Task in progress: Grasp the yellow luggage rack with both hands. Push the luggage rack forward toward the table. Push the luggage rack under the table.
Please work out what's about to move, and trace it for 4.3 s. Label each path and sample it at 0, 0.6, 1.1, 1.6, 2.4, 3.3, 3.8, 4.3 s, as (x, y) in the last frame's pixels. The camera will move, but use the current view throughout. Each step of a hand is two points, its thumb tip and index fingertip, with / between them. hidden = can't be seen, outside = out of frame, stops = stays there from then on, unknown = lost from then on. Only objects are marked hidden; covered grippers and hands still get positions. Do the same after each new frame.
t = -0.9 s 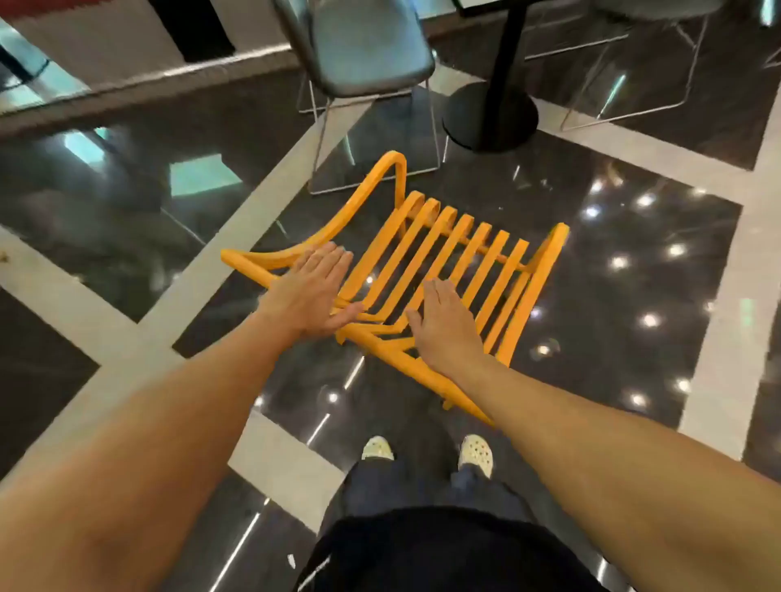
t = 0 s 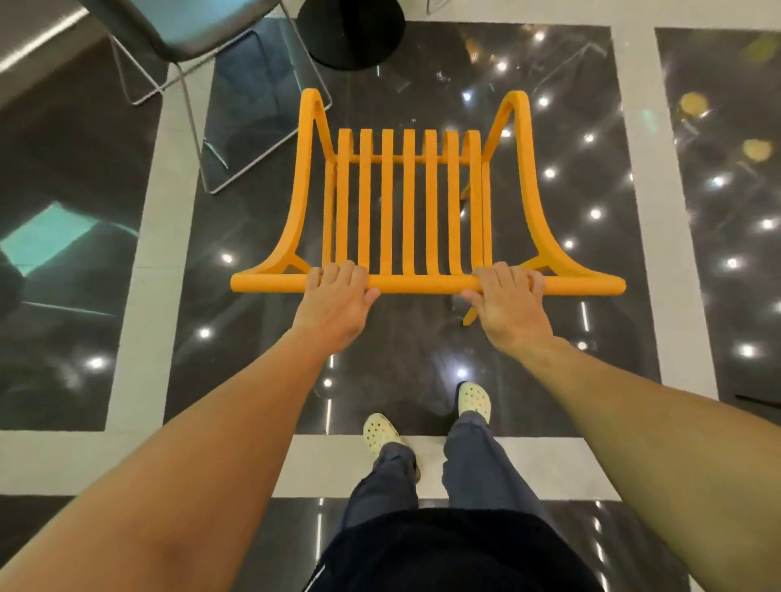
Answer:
yellow slatted chair-like luggage rack: (409, 220) (447, 105) outside outside outside outside outside outside
left hand: (370, 290)/(353, 286) (410, 167)/(393, 167) (434, 51)/(416, 57) outside outside outside outside outside
right hand: (466, 291)/(476, 278) (500, 159)/(507, 153) (511, 38)/(517, 38) outside outside outside outside outside

